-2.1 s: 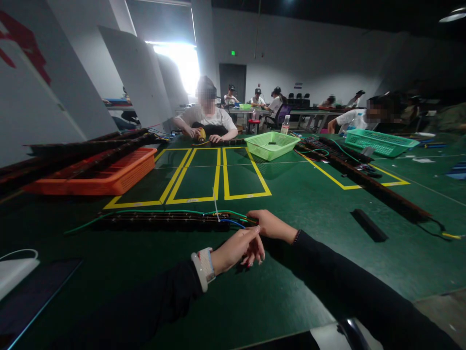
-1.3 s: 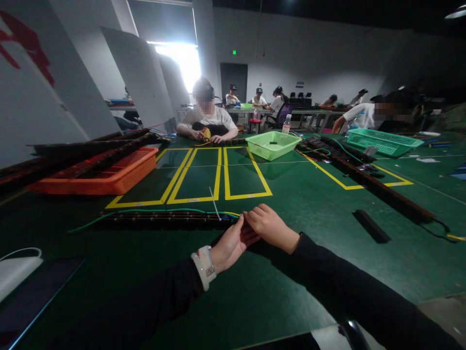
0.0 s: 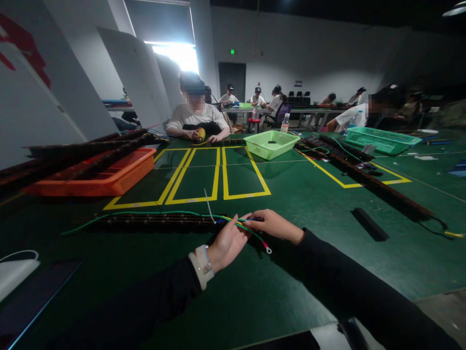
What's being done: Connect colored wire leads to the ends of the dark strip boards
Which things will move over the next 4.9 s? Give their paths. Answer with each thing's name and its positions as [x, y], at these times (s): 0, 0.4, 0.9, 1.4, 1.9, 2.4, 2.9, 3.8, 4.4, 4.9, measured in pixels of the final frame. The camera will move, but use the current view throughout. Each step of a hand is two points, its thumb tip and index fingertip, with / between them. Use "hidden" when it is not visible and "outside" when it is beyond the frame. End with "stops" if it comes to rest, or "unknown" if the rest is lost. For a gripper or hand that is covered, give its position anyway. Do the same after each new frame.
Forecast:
left hand: [241, 214]/[253, 211] [241, 214]/[254, 211] [240, 214]/[252, 215] [242, 215]/[251, 215] [241, 216]/[247, 222] [238, 213]/[248, 220] [240, 215]/[248, 219] [238, 212]/[250, 218] [242, 216]/[249, 222] [242, 217]/[250, 223]
right hand: [246, 224]/[249, 226] [246, 229]/[242, 229] [251, 226]/[251, 226] [253, 229]/[246, 222] [252, 240]/[243, 238] [257, 209]/[253, 210] [256, 214]/[248, 212] [255, 224]/[244, 219] [257, 221]/[246, 220] [257, 218]/[247, 220]

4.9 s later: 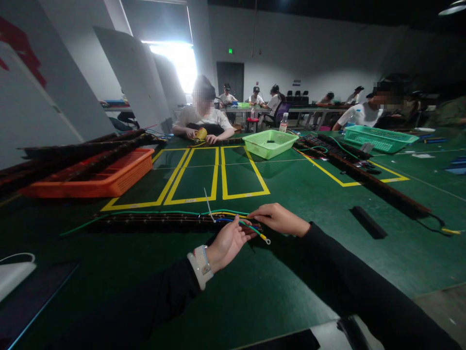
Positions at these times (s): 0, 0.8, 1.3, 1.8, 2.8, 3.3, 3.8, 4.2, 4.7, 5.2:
left hand: [242, 217]/[249, 222] [240, 216]/[249, 222] [241, 216]/[251, 218] [239, 215]/[248, 224] [239, 213]/[252, 224] [251, 219]/[257, 236] [252, 221]/[257, 238] [252, 222]/[258, 238] [245, 216]/[256, 223] [237, 211]/[243, 217]
right hand: [256, 218]/[247, 219] [257, 238]/[254, 225] [260, 220]/[253, 218] [257, 220]/[252, 219] [254, 222]/[245, 220] [256, 222]/[254, 229] [246, 224]/[243, 205] [247, 221]/[244, 215] [249, 216]/[244, 215] [248, 222]/[241, 217]

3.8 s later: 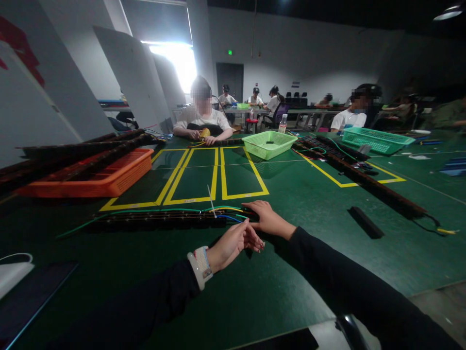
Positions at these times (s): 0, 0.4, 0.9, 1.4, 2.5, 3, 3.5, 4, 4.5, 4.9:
left hand: [252, 221]/[256, 237] [252, 221]/[257, 237] [244, 216]/[255, 222] [237, 211]/[243, 217] [239, 214]/[251, 209] [239, 213]/[247, 214] [240, 214]/[245, 217] [240, 214]/[244, 217] [239, 213]/[244, 217] [235, 210]/[245, 217]
right hand: [245, 224]/[242, 205] [246, 221]/[243, 215] [249, 216]/[243, 215] [247, 222]/[240, 217] [243, 228]/[238, 226] [246, 223]/[243, 220] [247, 224]/[244, 218] [253, 229]/[240, 225] [252, 235]/[240, 234] [254, 219]/[249, 217]

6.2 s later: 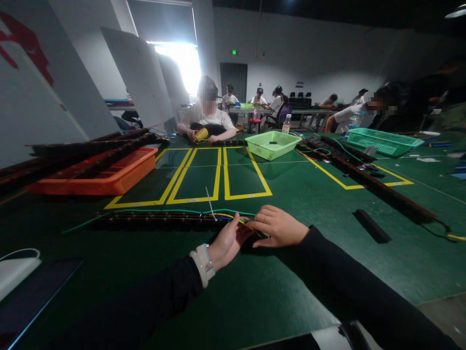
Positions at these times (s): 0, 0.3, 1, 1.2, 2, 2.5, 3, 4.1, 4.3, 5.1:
left hand: [241, 214]/[249, 220] [242, 213]/[250, 217] [245, 217]/[250, 222] [244, 216]/[250, 221] [243, 215]/[253, 216] [243, 215]/[254, 220] [240, 213]/[249, 222] [247, 215]/[257, 226] [248, 217]/[257, 232] [250, 217]/[257, 232]
right hand: [254, 244]/[246, 226] [255, 227]/[246, 220] [258, 224]/[251, 225] [258, 219]/[251, 218] [263, 229]/[248, 219] [265, 219]/[258, 213] [264, 215]/[255, 212] [256, 220]/[250, 220] [256, 224]/[255, 228] [251, 225]/[249, 204]

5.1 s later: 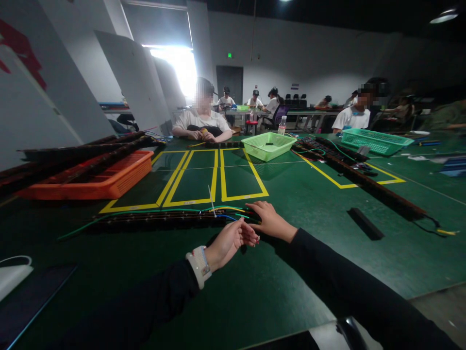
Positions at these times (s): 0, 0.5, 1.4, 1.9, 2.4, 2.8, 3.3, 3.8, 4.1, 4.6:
bundle of colored wire leads: [236, 214] [236, 215] [235, 215] [235, 218] [235, 219] stops
left hand: [246, 218]/[253, 232] [245, 218]/[253, 232] [244, 219]/[250, 218] [240, 214]/[246, 218] [240, 216]/[244, 220] [239, 216]/[249, 213] [239, 215]/[249, 212] [240, 215]/[247, 217] stops
right hand: [248, 225]/[246, 205] [247, 222]/[250, 216] [252, 219]/[251, 217] [247, 229]/[247, 225] [246, 230]/[245, 229] [249, 215]/[251, 215] [246, 227]/[240, 224] [251, 224]/[245, 219] [251, 227]/[240, 218] [251, 233]/[242, 232]

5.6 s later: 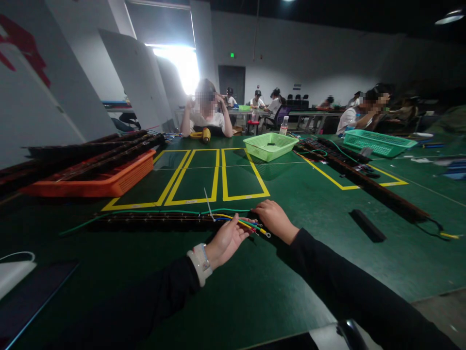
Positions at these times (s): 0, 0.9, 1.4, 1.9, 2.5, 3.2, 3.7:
right hand: [258, 213]/[252, 212] [254, 229]/[243, 222] [256, 220]/[247, 217] [257, 223]/[249, 223] [252, 237]/[246, 227] [257, 216]/[253, 215] [256, 221]/[254, 221]

